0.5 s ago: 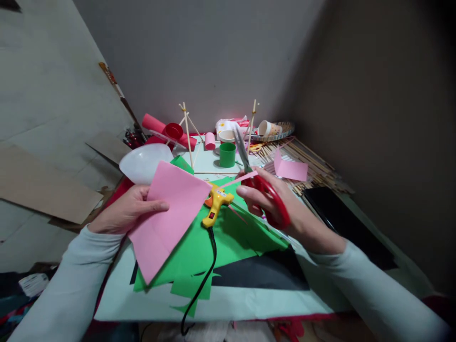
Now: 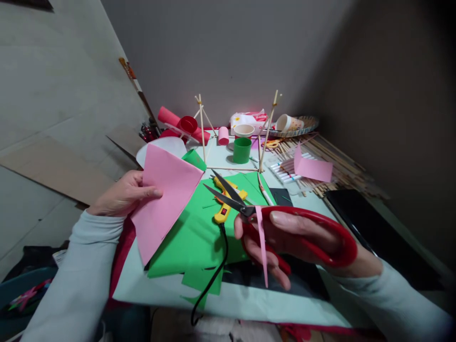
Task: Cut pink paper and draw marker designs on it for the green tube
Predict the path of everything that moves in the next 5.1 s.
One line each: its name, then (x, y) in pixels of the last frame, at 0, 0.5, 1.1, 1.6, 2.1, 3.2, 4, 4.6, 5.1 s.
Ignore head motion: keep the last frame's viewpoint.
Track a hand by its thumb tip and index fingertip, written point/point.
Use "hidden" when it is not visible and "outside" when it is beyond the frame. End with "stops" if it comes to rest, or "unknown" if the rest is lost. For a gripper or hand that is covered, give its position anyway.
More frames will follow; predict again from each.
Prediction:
red-handled scissors: (281, 226) (281, 223) (283, 224) (281, 224) (269, 224) (280, 237) stops
large pink paper sheet: (164, 199) (168, 198) (170, 204) (169, 202) (178, 206) (171, 208) (173, 209) (168, 202) (170, 201)
thin pink paper strip: (262, 243) (263, 242) (261, 243) (262, 244) (257, 238) (273, 262) stops
left hand: (169, 194)/(161, 192) (169, 194)/(165, 189) (173, 194)/(170, 189) (170, 194)/(169, 187) (177, 202)/(172, 200) (168, 205)/(165, 200) (171, 206)/(168, 197) (170, 199)/(166, 189) (170, 200)/(166, 190)
right hand: (267, 213)/(242, 242) (271, 214)/(245, 242) (269, 214)/(244, 246) (268, 215)/(244, 246) (251, 210)/(233, 238) (260, 232)/(245, 262) (258, 229)/(241, 255) (261, 231)/(242, 257) (265, 234)/(243, 261)

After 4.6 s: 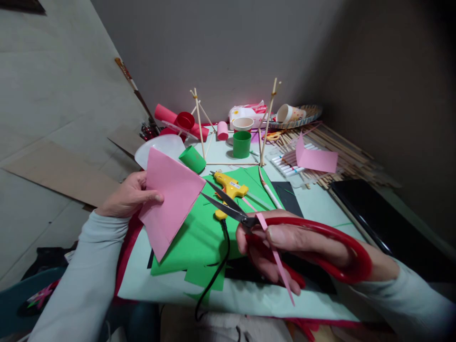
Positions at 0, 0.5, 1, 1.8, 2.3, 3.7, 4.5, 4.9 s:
red-handled scissors: (285, 233) (283, 233) (276, 228) (271, 226) (271, 224) (260, 221) (272, 210) (273, 213)
large pink paper sheet: (168, 199) (170, 199) (193, 222) (202, 231) (204, 226) (205, 237) (169, 170) (208, 166)
thin pink paper strip: (276, 256) (275, 255) (257, 240) (247, 214) hidden hidden (250, 205) (250, 205)
left hand: (169, 197)/(165, 187) (170, 198)/(166, 188) (189, 217)/(188, 207) (202, 222)/(199, 213) (206, 223)/(204, 213) (207, 232)/(208, 222) (170, 156)/(173, 161) (217, 155)/(211, 152)
right hand: (261, 226)/(242, 253) (264, 228)/(244, 257) (252, 216)/(252, 257) (244, 218)/(234, 219) (244, 208)/(230, 188) (240, 202)/(228, 188) (279, 219)/(275, 212) (283, 214)/(277, 208)

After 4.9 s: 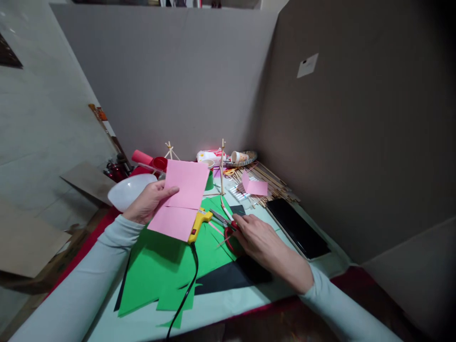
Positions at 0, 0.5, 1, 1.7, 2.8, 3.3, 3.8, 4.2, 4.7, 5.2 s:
large pink paper sheet: (180, 198) (210, 213) (177, 217) (173, 247) (181, 228) (183, 230) (206, 190) (205, 190) (198, 226) (205, 223)
small pink paper piece: hidden hidden (269, 171) (259, 178) stops
green paper tube: (166, 193) (166, 193) (166, 193) (166, 193) (166, 193) (166, 193) (166, 195) (160, 195) (169, 207) (171, 212)
left hand: (185, 189)/(182, 188) (218, 190)/(208, 201) (186, 191)/(182, 202) (183, 213)/(178, 225) (166, 220)/(170, 223) (163, 216)/(169, 218) (169, 196)/(168, 185) (166, 199)/(165, 200) (168, 210)/(167, 218) (180, 224)/(172, 235)
right hand: (236, 229)/(233, 225) (243, 189)/(242, 186) (279, 165)/(276, 159) (185, 206)/(195, 205) (197, 219)/(211, 231) (197, 214)/(205, 228) (221, 186)/(225, 192) (222, 180)/(227, 186) (210, 204)/(217, 207) (211, 203)/(225, 209)

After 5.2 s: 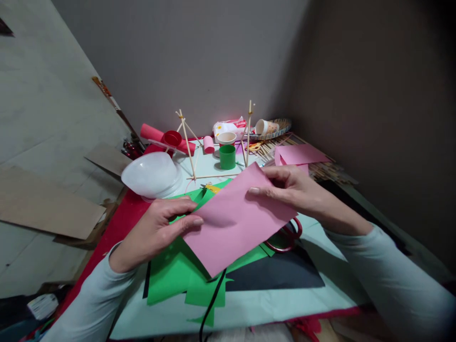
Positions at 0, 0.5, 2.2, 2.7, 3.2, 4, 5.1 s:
large pink paper sheet: (238, 218) (241, 228) (223, 224) (227, 230) (224, 221) (207, 224) (189, 193)
green paper tube: (191, 202) (184, 204) hidden (212, 244) (211, 232) (208, 210) (179, 163)
left hand: (205, 218)/(195, 230) (191, 219)/(197, 226) unknown
right hand: (246, 192)/(265, 199) (256, 216)/(279, 220) (241, 203)/(259, 225) (233, 211)/(248, 210) (234, 205)/(242, 201) (241, 246)/(229, 226) (213, 248)/(211, 215)

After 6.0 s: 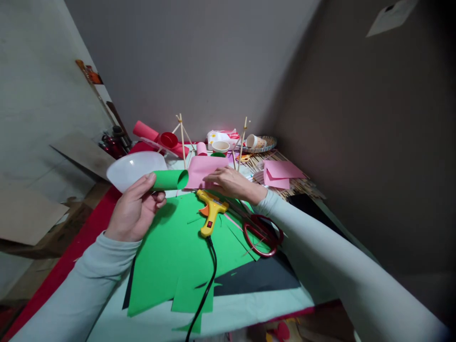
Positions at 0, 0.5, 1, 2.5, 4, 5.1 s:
red-handled scissors: (258, 231) (258, 231) (251, 228) (257, 246) stops
large pink paper sheet: (205, 171) (218, 173) (218, 173) (222, 143) (207, 218) (216, 229)
green paper tube: (169, 181) (176, 185) (186, 193) (173, 191) (198, 180) (198, 186)
left hand: (161, 175)/(157, 179) (169, 180)/(165, 182) (179, 186)/(177, 191) (178, 194)/(176, 193) (179, 200)/(184, 195) (186, 206)/(182, 202)
right hand: (211, 184)/(207, 185) (254, 204)/(254, 210) (255, 227)/(257, 226) (237, 140)/(235, 144) (225, 200)/(226, 196) (224, 209)/(225, 212)

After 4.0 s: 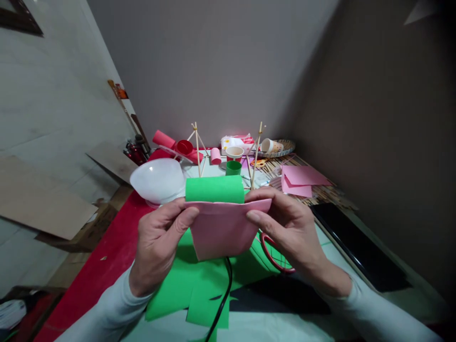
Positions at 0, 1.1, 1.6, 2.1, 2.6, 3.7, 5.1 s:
large pink paper sheet: (223, 228) (234, 241) (226, 247) (218, 242) (214, 249) (220, 235) (237, 234)
green paper tube: (214, 189) (214, 196) (214, 195) (210, 192) (200, 184) (179, 200) (187, 198)
left hand: (196, 209)/(201, 203) (203, 217)/(199, 211) (195, 219)/(195, 210) (183, 212)/(181, 203) (179, 202)/(181, 200) (171, 193)/(169, 199) (209, 212)/(202, 213)
right hand: (242, 211)/(244, 206) (242, 221)/(243, 225) (241, 211)/(244, 220) (235, 208)/(240, 218) (227, 201)/(233, 212) (205, 189)/(209, 192) (246, 221)/(248, 220)

